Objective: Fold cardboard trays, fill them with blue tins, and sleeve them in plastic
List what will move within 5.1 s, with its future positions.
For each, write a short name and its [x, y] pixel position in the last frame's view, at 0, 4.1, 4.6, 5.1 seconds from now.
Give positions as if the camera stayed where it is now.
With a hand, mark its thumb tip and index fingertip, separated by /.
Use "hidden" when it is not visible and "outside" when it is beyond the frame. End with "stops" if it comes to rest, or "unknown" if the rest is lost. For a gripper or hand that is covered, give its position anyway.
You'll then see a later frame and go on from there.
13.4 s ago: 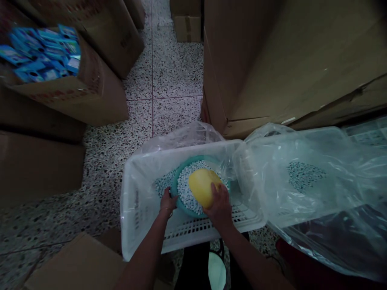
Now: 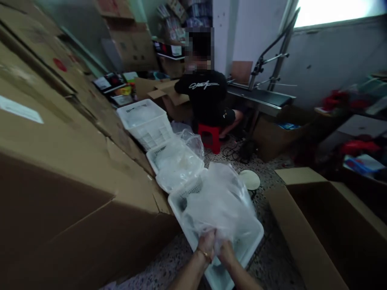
clear plastic bag of candies: [219, 211] outside outside outside

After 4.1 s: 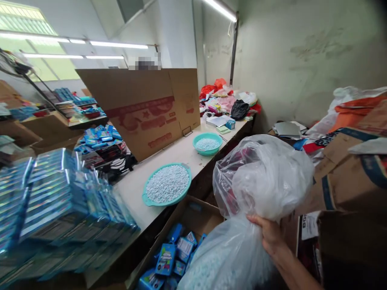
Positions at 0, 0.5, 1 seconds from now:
clear plastic bag of candies: [251, 222] [274, 177] [268, 168]
right hand: [248, 216]/[250, 212] [268, 176]/[274, 171] [269, 165]/[271, 164]

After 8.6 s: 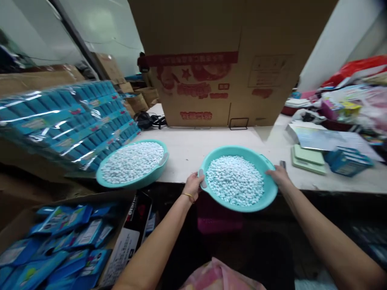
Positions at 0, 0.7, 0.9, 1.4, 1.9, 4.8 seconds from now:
teal basket full of candies: [133, 164] [133, 164] [133, 164] [133, 164] [133, 164] [148, 164]
teal basket partly filled with candies: [238, 178] [235, 187] [240, 191] [240, 232] [225, 246] [202, 199]
left hand: [208, 175]/[206, 173] [206, 178]/[203, 177] [205, 186]/[202, 185] [205, 227]/[201, 227] [195, 239]/[192, 238] unknown
right hand: [267, 175]/[267, 171] [265, 174]/[267, 172] [266, 180]/[269, 177] [271, 217]/[273, 211] [257, 227]/[257, 222] [164, 163]/[165, 161]

